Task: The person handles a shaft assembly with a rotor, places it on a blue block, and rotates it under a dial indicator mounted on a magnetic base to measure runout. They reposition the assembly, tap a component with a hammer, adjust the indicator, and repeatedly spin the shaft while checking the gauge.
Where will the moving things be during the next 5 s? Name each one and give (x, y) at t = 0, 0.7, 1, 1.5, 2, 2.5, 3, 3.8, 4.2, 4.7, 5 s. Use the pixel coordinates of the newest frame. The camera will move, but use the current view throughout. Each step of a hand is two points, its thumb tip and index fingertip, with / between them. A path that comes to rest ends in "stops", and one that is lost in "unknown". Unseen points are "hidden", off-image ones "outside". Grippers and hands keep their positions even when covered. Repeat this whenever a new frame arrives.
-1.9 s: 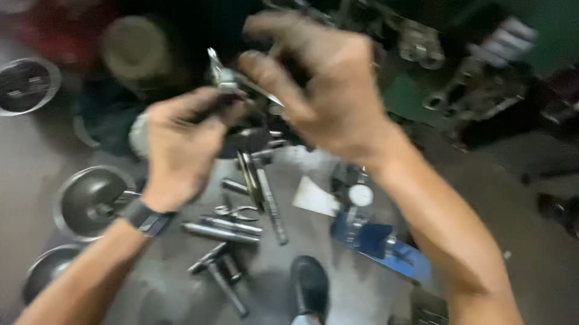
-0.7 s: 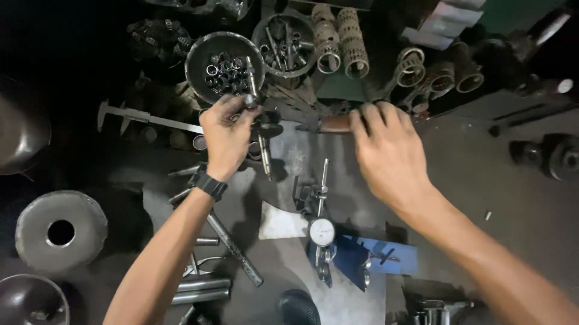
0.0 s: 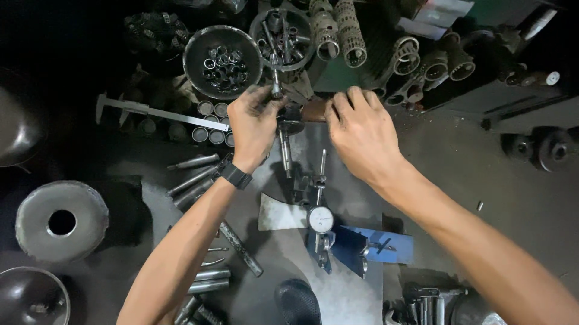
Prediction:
steel crankshaft with connecting rod: (282, 119) (280, 114) (283, 115) (228, 133) outside outside outside outside outside outside outside
rusty brown metal wedge: (317, 111) (320, 109) (319, 110) (307, 123) outside stops
left hand: (280, 100)/(277, 91) (269, 106)/(270, 96) (273, 106)/(271, 96) (221, 131)/(214, 116) outside outside outside outside outside outside outside
right hand: (339, 128)/(333, 101) (343, 126)/(335, 100) (343, 125)/(335, 103) (307, 143)/(316, 117) (94, 318)/(46, 317) outside outside outside outside outside outside

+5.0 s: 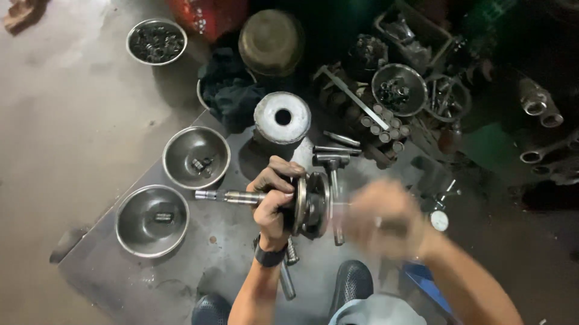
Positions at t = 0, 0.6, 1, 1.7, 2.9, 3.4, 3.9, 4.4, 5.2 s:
steel crankshaft with connecting rod: (309, 205) (307, 208) (301, 202) (268, 201) (217, 249) (188, 248) (173, 180) (225, 189) (235, 192)
dark cloth rag: (230, 86) (230, 86) (230, 86) (230, 86) (199, 40) (253, 116) (281, 177) (232, 188) (266, 207)
left hand: (284, 197)/(288, 193) (282, 197)/(287, 193) (278, 191)/(280, 188) (240, 182)/(260, 169) (187, 256)/(199, 229) (151, 263)/(161, 230) (126, 179)/(146, 145) (195, 184)/(216, 163) (210, 184)/(229, 165)
right hand: (358, 242)/(341, 231) (327, 275)/(309, 261) (326, 276)/(304, 274) (327, 160)/(321, 158) outside/(291, 2) (342, 122)/(343, 120) (338, 204)/(327, 176) (243, 227)/(240, 184) (286, 190)/(273, 187)

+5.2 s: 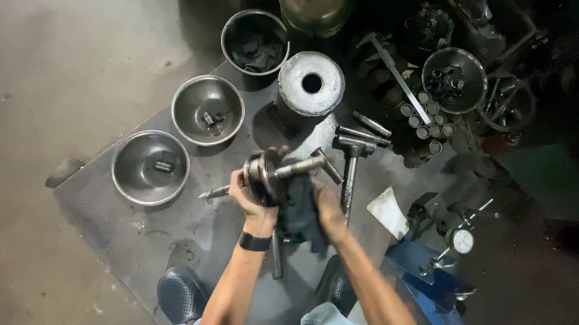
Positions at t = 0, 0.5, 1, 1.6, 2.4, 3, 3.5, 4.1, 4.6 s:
steel crankshaft with connecting rod: (265, 178) (295, 167) (277, 176) (274, 173) (230, 90) (177, 181) (148, 192) (270, 180) (314, 129)
dark cloth rag: (300, 208) (315, 218) (308, 203) (289, 186) (286, 187) (337, 100) (238, 15) (227, 72) (227, 72)
steel T-shaped tool: (277, 255) (277, 255) (277, 255) (277, 255) (277, 255) (277, 255) (277, 255) (277, 255) (259, 292)
left hand: (241, 165)/(264, 148) (266, 174)/(289, 147) (266, 173)/(263, 157) (256, 159)/(262, 164) (191, 63)/(211, 64) (137, 174)/(164, 167) (106, 185)/(140, 170) (273, 176)/(293, 172) (252, 247)/(257, 254)
right hand: (318, 187)/(303, 178) (331, 179)/(321, 165) (305, 209)/(305, 181) (289, 214)/(286, 180) (267, 199)/(276, 179) (347, 118)/(370, 89) (225, 50)/(227, 33) (283, 168)/(296, 157) (324, 120)/(335, 113)

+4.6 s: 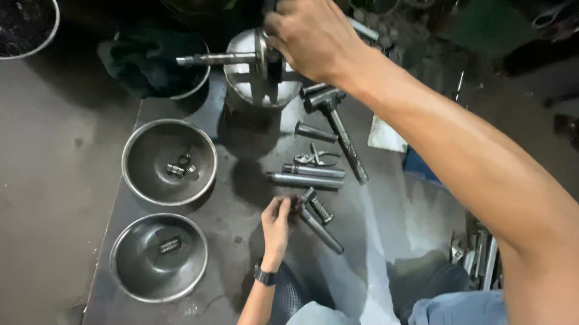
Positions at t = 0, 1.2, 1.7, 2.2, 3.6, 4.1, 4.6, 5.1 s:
steel crankshaft with connecting rod: (269, 57) (287, 50) (287, 50) (287, 50) (316, 103) (565, 142) (522, 133) (503, 116)
dial indicator on magnetic base: (439, 66) (439, 66) (439, 66) (439, 66) (439, 66) (439, 66) (439, 66) (358, 126)
blue truing stand: (423, 167) (423, 167) (423, 167) (423, 167) (410, 148) stops
steel T-shaped tool: (317, 226) (258, 179) (238, 161) stops
bolt with coil spring: (320, 209) (297, 195) (294, 186) (272, 182) stops
left hand: (286, 201)/(293, 202) (243, 190)/(255, 180) (322, 189)/(322, 167) (371, 155)/(369, 142) (278, 128)/(286, 116) (543, 159)/(560, 143) (518, 130)/(542, 105) (339, 113)/(347, 116)
right hand: (270, 44)/(275, 29) (299, 169)/(299, 163) (346, 124)/(342, 116) (468, 82)/(471, 54) (419, 162)/(424, 157) (468, 176)/(479, 132) (518, 149)/(504, 144) (515, 154)/(491, 150)

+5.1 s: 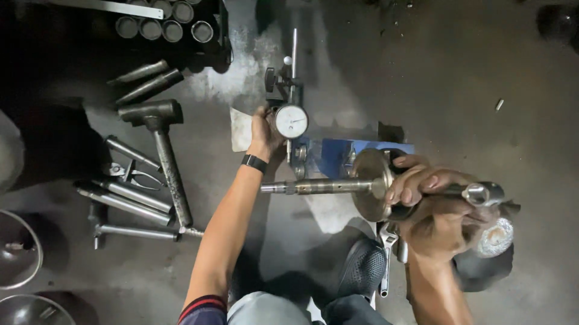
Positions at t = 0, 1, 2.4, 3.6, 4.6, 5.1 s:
steel crankshaft with connecting rod: (385, 186) (351, 147) (328, 157) stops
dial indicator on magnetic base: (290, 121) (279, 123) (287, 93) stops
blue truing stand: (348, 157) (348, 157) (364, 148) stops
left hand: (269, 104)/(280, 104) (268, 101)/(269, 69) (293, 157)/(290, 140) (292, 154)/(295, 150) (289, 154)/(292, 147) (291, 155)/(289, 144)
right hand: (454, 210)/(423, 191) (367, 188)/(354, 177) (347, 170)/(347, 165) (383, 149)/(379, 140) (324, 160)/(320, 128) (320, 161)/(319, 128)

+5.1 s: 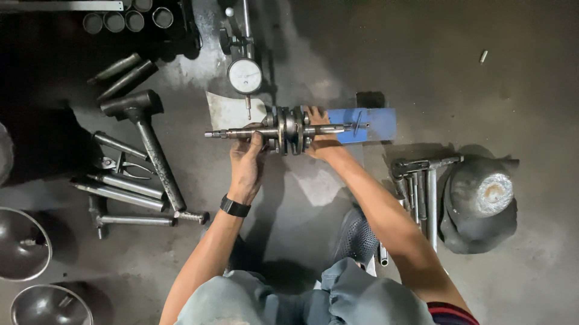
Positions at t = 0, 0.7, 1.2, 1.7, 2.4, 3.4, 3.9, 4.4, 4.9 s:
blue truing stand: (340, 125) (340, 126) (335, 125) (328, 123) (323, 123) (322, 128) (324, 126) (326, 123) (338, 121)
left hand: (258, 134)/(258, 125) (259, 135)/(261, 128) (273, 144)/(271, 133) (274, 148)/(277, 141) (270, 146)/(275, 141) (273, 149)/(273, 139) (271, 147)/(273, 137) (262, 143)/(266, 133) (269, 147)/(264, 134)
right hand: (304, 145)/(298, 112) (303, 147)/(299, 110) (343, 109)/(336, 109) (331, 123)/(333, 130) (337, 111)/(334, 132) (326, 139)/(329, 122) (332, 131)/(334, 127) (336, 124)/(336, 128) (303, 149)/(302, 117)

